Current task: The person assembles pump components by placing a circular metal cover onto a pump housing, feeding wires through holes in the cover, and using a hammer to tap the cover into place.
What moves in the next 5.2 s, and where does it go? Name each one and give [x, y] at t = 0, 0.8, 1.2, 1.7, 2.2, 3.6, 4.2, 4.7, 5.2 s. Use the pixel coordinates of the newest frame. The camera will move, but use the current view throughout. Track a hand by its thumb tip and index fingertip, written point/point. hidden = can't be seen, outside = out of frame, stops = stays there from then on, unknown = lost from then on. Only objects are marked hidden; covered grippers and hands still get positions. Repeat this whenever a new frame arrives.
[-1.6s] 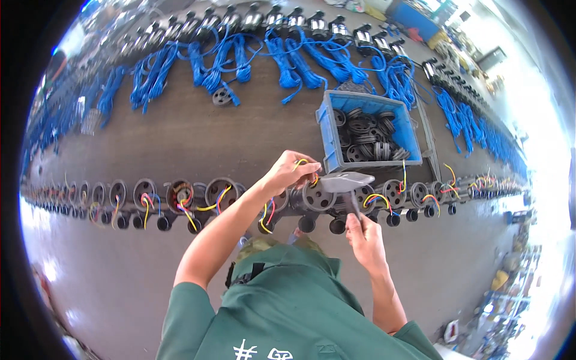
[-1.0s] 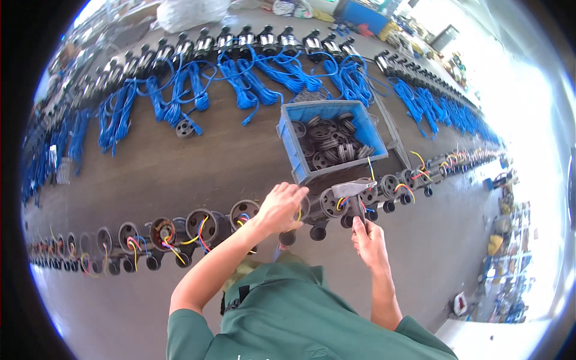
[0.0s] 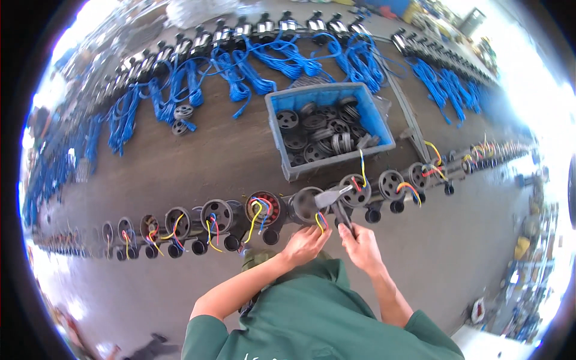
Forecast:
steel hammer with dark handle: [338, 205] [336, 202] [340, 205] [334, 197] [354, 200] [395, 185] [376, 197] [368, 189] [405, 186]
left hand: [320, 242]/[328, 228] [325, 242]/[333, 230] [327, 241]/[333, 230] [323, 238]/[327, 227] [336, 230]/[335, 217] [370, 163]/[362, 169] [369, 163]/[360, 169] [356, 162]/[350, 169] [356, 188]/[349, 187]
right hand: [342, 227]/[346, 240] [340, 223]/[344, 240] [345, 222]/[350, 239] [340, 218]/[346, 225] [372, 219]/[370, 223] [389, 204]/[389, 219] [380, 211]/[382, 230] [377, 206]/[380, 220] [417, 204]/[412, 212]

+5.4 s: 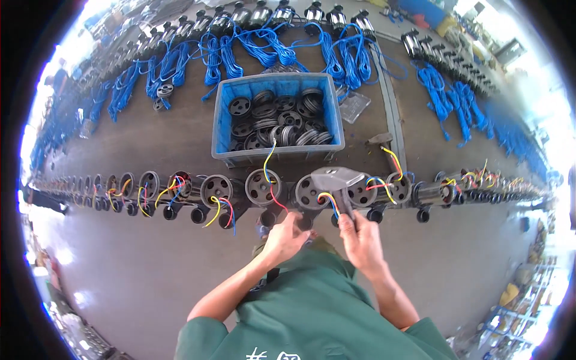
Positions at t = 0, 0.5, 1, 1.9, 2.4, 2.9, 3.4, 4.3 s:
steel hammer with dark handle: [340, 190] [336, 201] [343, 199] [354, 197] [321, 201] [377, 199] [378, 197] [390, 185]
left hand: [307, 232]/[298, 216] [327, 214]/[304, 178] [328, 216]/[308, 181] [325, 215]/[305, 180] [314, 212]/[302, 180] [300, 224]/[288, 192] [347, 245]/[339, 223] [359, 206]/[342, 175]
right hand: [340, 217]/[341, 227] [334, 219]/[339, 230] [340, 222]/[341, 237] [342, 219]/[344, 234] [322, 221]/[329, 223] [371, 221]/[372, 235] [377, 218]/[376, 232] [387, 208]/[389, 223]

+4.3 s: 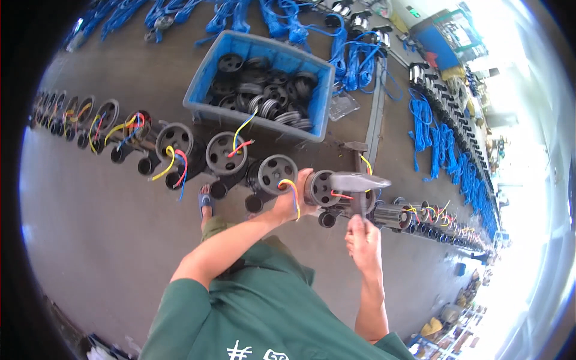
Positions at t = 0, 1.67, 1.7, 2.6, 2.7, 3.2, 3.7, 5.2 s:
steel hammer with dark handle: [359, 193] [370, 196] [373, 201] [315, 191] [313, 193] [314, 205] [334, 202] [334, 202]
round metal cover with holes: hidden hidden hidden hidden hidden [227, 62] [239, 57] [196, 120]
yellow, red and blue wire bunch: [128, 128] [128, 128] [128, 128] [128, 128] [128, 128] [128, 128] [128, 128] [141, 137]
left hand: [317, 205]/[311, 168] [321, 210]/[313, 175] [321, 210]/[313, 177] [254, 72]/[251, 72] [231, 71]/[228, 68] [220, 70]/[219, 68] [244, 55]/[240, 56] [148, 132]/[162, 128]
right hand: [351, 216]/[347, 231] [349, 224]/[342, 233] [346, 225]/[338, 233] [305, 215]/[307, 221] [301, 219]/[305, 224] [303, 226]/[312, 229] [328, 242]/[349, 255] [198, 134]/[215, 132]

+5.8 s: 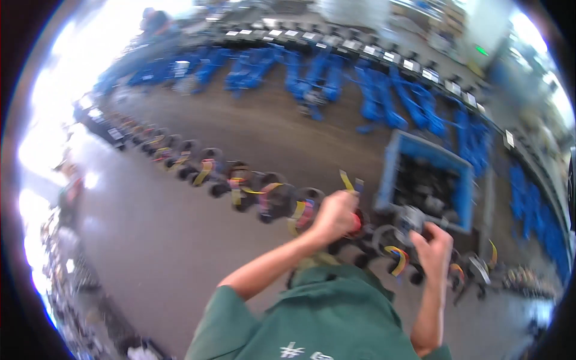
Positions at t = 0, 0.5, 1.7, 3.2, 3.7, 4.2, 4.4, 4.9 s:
round metal cover with holes: [409, 225] [388, 206] [401, 215] [372, 213] [362, 221] [351, 223] stops
yellow, red and blue wire bunch: [353, 198] [356, 217] [352, 189] [359, 194] [347, 215] [335, 194] [337, 207] [342, 197]
left hand: [353, 200]/[354, 197] [346, 216]/[358, 203] [354, 200]/[351, 202] [355, 217]/[356, 206] [355, 226]/[361, 218] [342, 197]/[340, 203] [355, 213]/[361, 196] [361, 206]/[364, 208]
right hand: [414, 234]/[419, 232] [396, 214]/[396, 211] [406, 223]/[407, 221] [376, 231]/[381, 220] [361, 243]/[364, 241] [451, 265]/[459, 261] [458, 298]/[469, 302] [460, 286]/[458, 294]

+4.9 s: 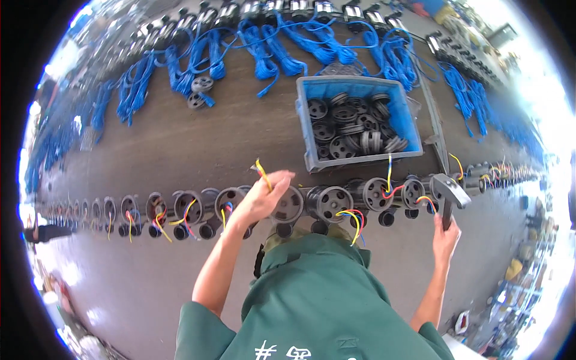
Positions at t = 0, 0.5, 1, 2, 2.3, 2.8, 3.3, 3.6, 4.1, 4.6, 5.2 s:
steel hammer with dark handle: [449, 200] [312, 199] [326, 208] [320, 194] [304, 202] [402, 227] [454, 253] [460, 251] [475, 226] [491, 203] [496, 202]
yellow, red and blue wire bunch: [265, 178] [276, 171] [287, 164] [281, 164] [275, 169] [265, 194] [265, 194] hidden hidden hidden hidden
left hand: [288, 180]/[293, 178] [283, 163]/[291, 171] [291, 159]/[298, 167] [288, 160]/[290, 172] [288, 165]/[288, 177] [283, 208]/[272, 203] [454, 201]/[452, 195] [470, 187]/[470, 183] [460, 222]/[459, 217] [454, 207]/[454, 189] [473, 187]/[473, 171]
right hand: [436, 214]/[437, 221] [317, 225]/[325, 222] [325, 224]/[334, 223] [324, 221]/[334, 225] [312, 226]/[324, 226] [406, 252]/[402, 252] [448, 266]/[439, 272] [453, 264]/[446, 275] [468, 238]/[463, 249] [487, 216]/[484, 223] [494, 215]/[492, 220]

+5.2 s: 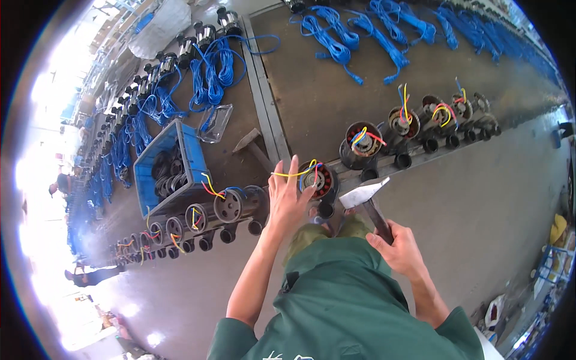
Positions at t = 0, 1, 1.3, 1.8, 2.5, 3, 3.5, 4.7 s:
steel hammer with dark handle: [371, 204] [346, 174] [345, 167] [345, 177] [351, 176] [375, 166] [422, 149] [390, 141]
open pump housing with wires: [362, 145] [362, 145] [362, 145] [362, 145] [362, 145] [362, 145] [360, 155] [364, 162]
left hand: [309, 187]/[297, 161] [291, 145]/[306, 150] [291, 144]/[306, 149] [293, 144]/[308, 149] [293, 146]/[308, 150] [319, 199]/[315, 194] [367, 188]/[370, 191] [344, 166]/[349, 158]
right hand: [366, 236]/[378, 240] [348, 199]/[359, 202] [346, 198]/[359, 201] [345, 201]/[357, 203] [346, 202]/[358, 206] [377, 192]/[387, 198] [429, 175]/[435, 184] [407, 166]/[411, 167]

